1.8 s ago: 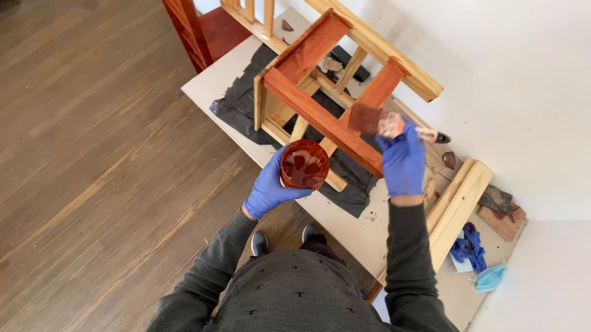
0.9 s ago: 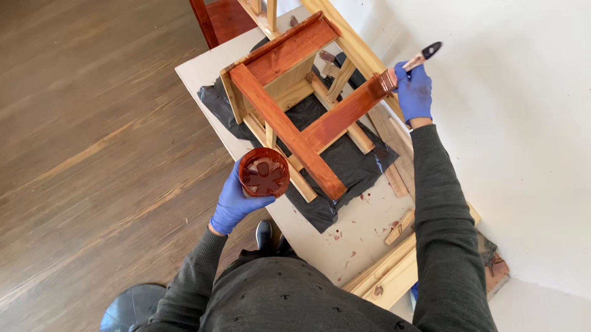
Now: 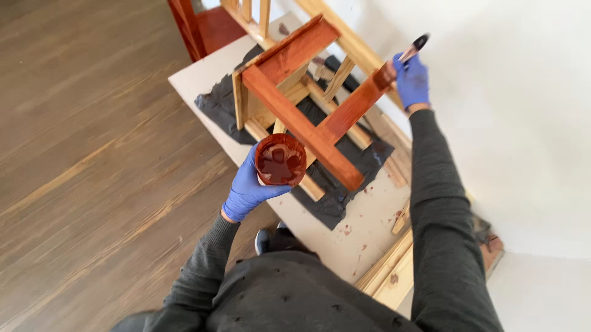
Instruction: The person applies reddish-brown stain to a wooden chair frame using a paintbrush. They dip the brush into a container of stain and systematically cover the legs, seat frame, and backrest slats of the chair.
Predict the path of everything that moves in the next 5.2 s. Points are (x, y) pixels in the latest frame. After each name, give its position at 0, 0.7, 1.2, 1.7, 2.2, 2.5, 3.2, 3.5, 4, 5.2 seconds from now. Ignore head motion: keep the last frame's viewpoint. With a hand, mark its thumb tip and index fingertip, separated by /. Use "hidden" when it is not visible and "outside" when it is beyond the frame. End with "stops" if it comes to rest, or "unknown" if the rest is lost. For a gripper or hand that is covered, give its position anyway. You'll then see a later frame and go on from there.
plastic cup of reddish-brown stain: (280, 160) (287, 137) (300, 131) (299, 134) (288, 133) (284, 135) (283, 137) (277, 139) (274, 143) (276, 144)
paintbrush with black-tipped wooden handle: (400, 63) (365, 85) (401, 65) (389, 66) (390, 58) (391, 59) (389, 67) (351, 90) (390, 53) (351, 98)
left hand: (290, 186)/(271, 138) (298, 167)/(284, 118) (310, 161)/(296, 109) (309, 164)/(295, 113) (300, 163)/(281, 112) (296, 165)/(276, 114) (296, 168)/(275, 116) (292, 169)/(270, 119) stops
right hand: (394, 60)/(392, 59) (359, 87)/(359, 83) (385, 67)/(388, 60) (377, 71)/(377, 61) (379, 60)/(380, 54) (378, 64)/(379, 58) (378, 69)/(380, 61) (341, 94)/(341, 86) (376, 53)/(380, 50) (341, 98)/(341, 93)

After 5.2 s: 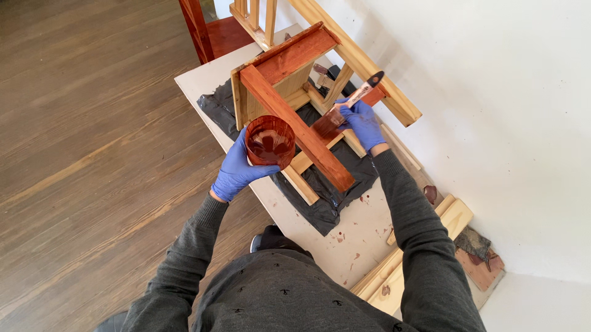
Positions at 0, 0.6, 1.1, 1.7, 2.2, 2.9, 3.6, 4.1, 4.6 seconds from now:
plastic cup of reddish-brown stain: (270, 143) (269, 143) (268, 144) (269, 145) (268, 146) (264, 148) (257, 149) stops
paintbrush with black-tipped wooden handle: (347, 104) (349, 100) (350, 108) (355, 108) (366, 96) (365, 90) (367, 99) (388, 82) (373, 92)
left hand: (283, 172)/(264, 123) (282, 171)/(264, 123) (280, 173)/(262, 124) (281, 174)/(263, 126) (279, 173)/(262, 127) (275, 176)/(259, 129) (270, 176)/(252, 130) (274, 178)/(257, 133) (271, 178)/(252, 133)
right hand: (337, 103)/(338, 99) (337, 103)/(336, 99) (340, 109)/(340, 107) (341, 111)/(342, 106) (351, 99)/(352, 92) (351, 94)/(351, 90) (353, 101)/(356, 96) (370, 85)/(374, 80) (362, 95)/(366, 92)

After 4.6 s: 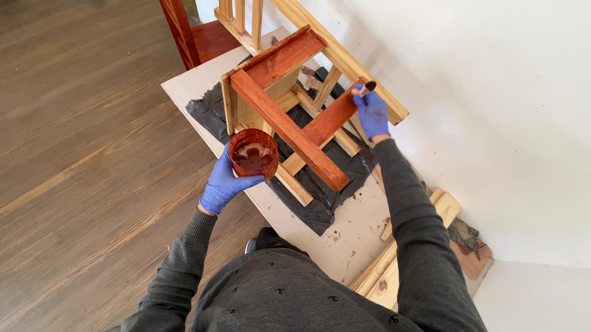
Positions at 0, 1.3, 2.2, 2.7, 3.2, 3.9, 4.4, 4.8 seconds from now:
plastic cup of reddish-brown stain: (253, 155) (243, 214) (184, 175) (224, 152) (276, 103) (293, 33) outside (284, 3)
paintbrush with black-tipped wooden handle: (362, 92) (274, 207) (199, 170) (242, 146) (321, 108) (348, 44) (359, 37) (343, 26)
left hand: (267, 180)/(246, 136) (261, 240)/(228, 191) (197, 208)/(178, 150) (230, 186)/(222, 129) (274, 134)/(275, 78) (282, 62)/(297, 14) (278, 22)/outside (276, 26)/outside
right hand: (352, 95)/(355, 93) (255, 214)/(260, 203) (185, 171)/(185, 163) (230, 147)/(236, 143) (307, 99)/(318, 98) (332, 38)/(341, 37) (361, 25)/(364, 32) (338, 12)/(339, 20)

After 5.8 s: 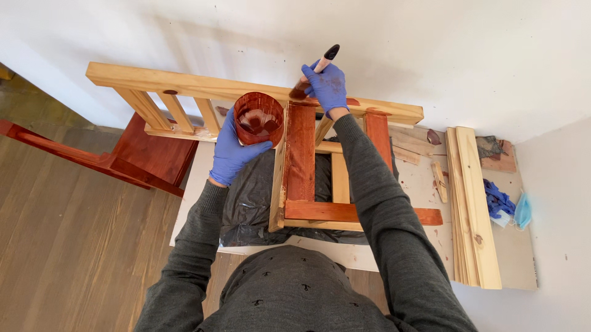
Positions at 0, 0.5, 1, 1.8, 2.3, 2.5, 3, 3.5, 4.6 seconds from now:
plastic cup of reddish-brown stain: (258, 119) (263, 117) (251, 119) (267, 115) (263, 116) (262, 117) (265, 116) (262, 116) (272, 126)
paintbrush with black-tipped wooden handle: (314, 72) (404, 83) (324, 70) (421, 90) (345, 77) (314, 69) (397, 89) (343, 81) (391, 122)
left hand: (271, 141)/(248, 101) (277, 143)/(253, 99) (268, 145)/(242, 102) (281, 140)/(259, 97) (280, 141)/(255, 98) (276, 140)/(251, 99) (279, 141)/(255, 99) (277, 141)/(253, 98) (286, 154)/(264, 111)
right hand: (305, 66)/(306, 75) (391, 77)/(393, 85) (316, 66)/(320, 73) (411, 83)/(413, 90) (331, 74)/(336, 81) (302, 65)/(306, 74) (385, 82)/(387, 91) (328, 80)/(332, 89) (381, 122)/(381, 116)

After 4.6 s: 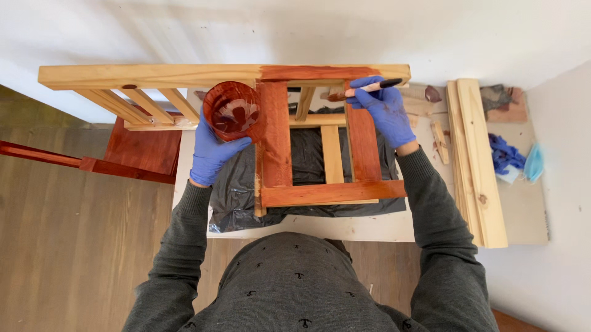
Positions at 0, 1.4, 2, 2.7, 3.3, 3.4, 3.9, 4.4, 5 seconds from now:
plastic cup of reddish-brown stain: (233, 112) (278, 168) (226, 132) (248, 109) (239, 95) (230, 98) (214, 103) (237, 103) (303, 118)
paintbrush with black-tipped wooden handle: (364, 89) (400, 104) (296, 42) (417, 48) (361, 45) (382, 43) (283, 46) (390, 50) (374, 53)
left hand: (253, 140)/(222, 96) (301, 188)/(257, 155) (250, 157)/(211, 113) (263, 138)/(236, 90) (255, 123)/(226, 81) (250, 125)/(219, 82) (236, 127)/(199, 88) (259, 129)/(223, 88) (323, 137)/(291, 99)
right hand: (353, 91)/(353, 83) (391, 99)/(387, 95) (287, 38)/(284, 38) (403, 42)/(401, 42) (347, 45)/(349, 44) (367, 42)/(368, 41) (273, 39)/(272, 39) (375, 44)/(375, 45) (361, 51)/(360, 50)

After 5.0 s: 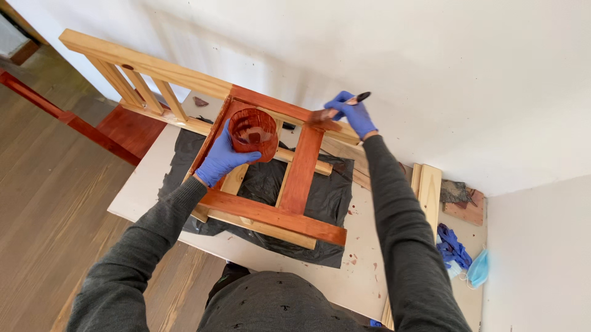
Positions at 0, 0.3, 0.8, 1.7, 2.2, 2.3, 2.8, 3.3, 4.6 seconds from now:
plastic cup of reddish-brown stain: (252, 135) (256, 142) (278, 137) (292, 132) (287, 137) (283, 138) (246, 145) (206, 140) (203, 118)
paintbrush with black-tipped wooden handle: (338, 109) (376, 111) (386, 117) (378, 121) (382, 128) (384, 126) (341, 119) (270, 134) (271, 135)
left hand: (263, 156)/(248, 116) (265, 164)/(250, 123) (285, 161)/(275, 121) (297, 156)/(291, 116) (294, 161)/(285, 121) (290, 161)/(281, 122) (257, 170)/(238, 125) (216, 168)/(197, 122) (209, 147)/(200, 100)
right hand: (327, 103)/(328, 103) (364, 108)/(363, 107) (375, 111)/(373, 110) (368, 114)/(366, 113) (371, 123)/(369, 121) (371, 121)/(370, 119) (328, 114)/(328, 112) (269, 136)/(268, 137) (263, 151)/(263, 140)

